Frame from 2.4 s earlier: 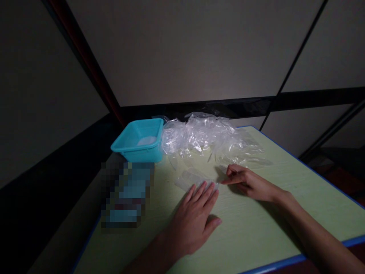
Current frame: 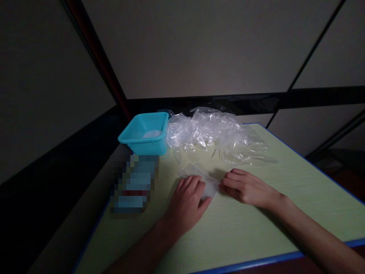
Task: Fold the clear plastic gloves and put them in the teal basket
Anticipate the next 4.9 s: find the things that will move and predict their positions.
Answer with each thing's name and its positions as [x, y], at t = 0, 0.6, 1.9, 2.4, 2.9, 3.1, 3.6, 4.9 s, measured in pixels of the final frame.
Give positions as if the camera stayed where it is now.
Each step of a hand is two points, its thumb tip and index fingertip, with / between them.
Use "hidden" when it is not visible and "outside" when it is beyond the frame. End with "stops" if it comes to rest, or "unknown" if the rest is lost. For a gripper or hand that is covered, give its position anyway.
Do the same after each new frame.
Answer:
clear plastic glove: [202, 182] [204, 182] [202, 185] [202, 181] [202, 174] [202, 175] [198, 176] [200, 179]
left hand: [208, 198]/[207, 190] [208, 198]/[207, 185] [198, 198]/[202, 200] [196, 194]/[198, 189] [193, 180]/[190, 173] [191, 181]/[188, 168] [192, 181]/[189, 169] [208, 195]/[199, 171]
right hand: [221, 188]/[225, 193] [220, 190]/[221, 194] [215, 199]/[209, 195] [210, 184]/[213, 185] [206, 173]/[202, 166] [210, 166]/[207, 158] [196, 189]/[193, 169] [198, 192]/[196, 169]

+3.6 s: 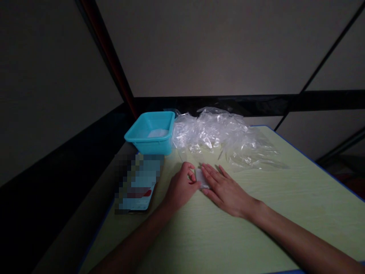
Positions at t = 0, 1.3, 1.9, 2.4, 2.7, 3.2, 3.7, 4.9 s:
left hand: [198, 183]/[195, 171] [215, 199]/[206, 173] [217, 200]/[206, 174] [214, 200]/[205, 174] [212, 200]/[200, 171] [212, 213]/[211, 178] [213, 214]/[211, 180] [207, 208]/[208, 178]
right hand: [203, 192]/[200, 171] [204, 195]/[203, 171] [205, 194]/[203, 172] [207, 198]/[207, 171] [208, 198]/[208, 170] [210, 198]/[205, 174] [210, 200]/[205, 176] [212, 205]/[207, 174]

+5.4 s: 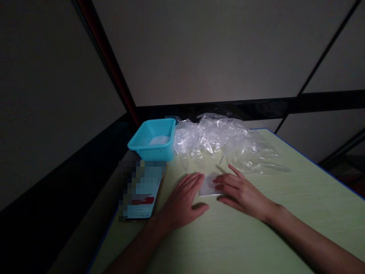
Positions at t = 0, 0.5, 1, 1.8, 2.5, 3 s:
clear plastic glove: [210, 185] [210, 183] [214, 186] [214, 190] [211, 185] [205, 164]
left hand: [205, 206]/[206, 177] [203, 203]/[205, 176] [204, 186]/[200, 191] [203, 181]/[199, 190] [204, 183]/[204, 179] [170, 171]/[175, 149]
right hand: [219, 199]/[214, 192] [218, 190]/[214, 192] [219, 178]/[221, 171] [214, 191]/[210, 182] [212, 186]/[209, 178] [206, 162]/[205, 159]

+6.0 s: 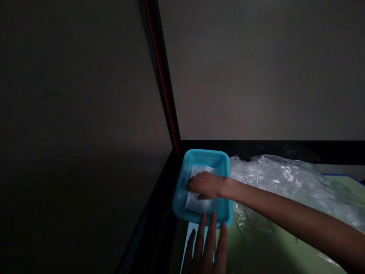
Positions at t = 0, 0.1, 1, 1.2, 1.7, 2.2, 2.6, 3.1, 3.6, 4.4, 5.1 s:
clear plastic glove: [198, 198] [198, 200] [199, 200] [200, 201] [206, 189] stops
right hand: [197, 197]/[192, 194] [198, 195]/[192, 198] [200, 207]/[194, 205] [200, 208]/[196, 208] [204, 184]/[193, 186] [250, 177]/[242, 180] [353, 258]/[326, 250] [352, 257]/[346, 244] outside outside outside

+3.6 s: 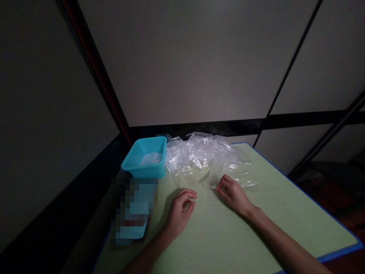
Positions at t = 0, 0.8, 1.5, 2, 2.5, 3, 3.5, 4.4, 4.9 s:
clear plastic glove: [233, 177] [226, 234] [211, 239] [210, 233] [209, 233] [209, 234] [208, 232] [207, 215] [207, 221]
left hand: [192, 203]/[197, 201] [206, 226]/[213, 213] [208, 220]/[216, 211] [222, 223]/[220, 198] [222, 208]/[217, 189] [220, 209]/[215, 191] [199, 214]/[197, 195] [189, 206]/[184, 190] [189, 206]/[183, 190]
right hand: [218, 188]/[218, 193] [216, 209]/[210, 197] [224, 194]/[211, 186] [222, 195]/[218, 176] [216, 208]/[210, 186] [215, 208]/[209, 186] unknown

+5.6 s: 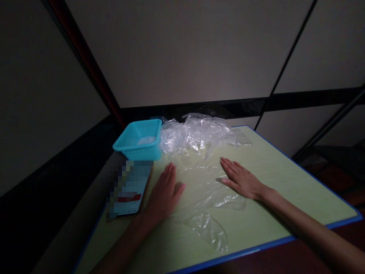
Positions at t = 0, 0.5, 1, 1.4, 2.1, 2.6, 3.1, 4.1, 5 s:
clear plastic glove: [201, 198] [202, 198] [202, 198] [203, 196] [204, 196] [205, 195] [206, 197] [206, 193] [206, 192]
left hand: [183, 185]/[176, 168] [232, 187]/[224, 168] [197, 187]/[196, 172] [186, 191]/[182, 173] [190, 192]/[183, 173] [188, 192]/[182, 173] [198, 187]/[193, 165] [192, 191]/[192, 171] [195, 196]/[192, 172]
right hand: [222, 182]/[219, 161] [222, 182]/[219, 164] [222, 182]/[219, 162] [222, 181]/[219, 162] [227, 199]/[223, 174] [228, 197]/[228, 174] [227, 196]/[227, 173] [229, 198]/[228, 172] [236, 199]/[240, 170]

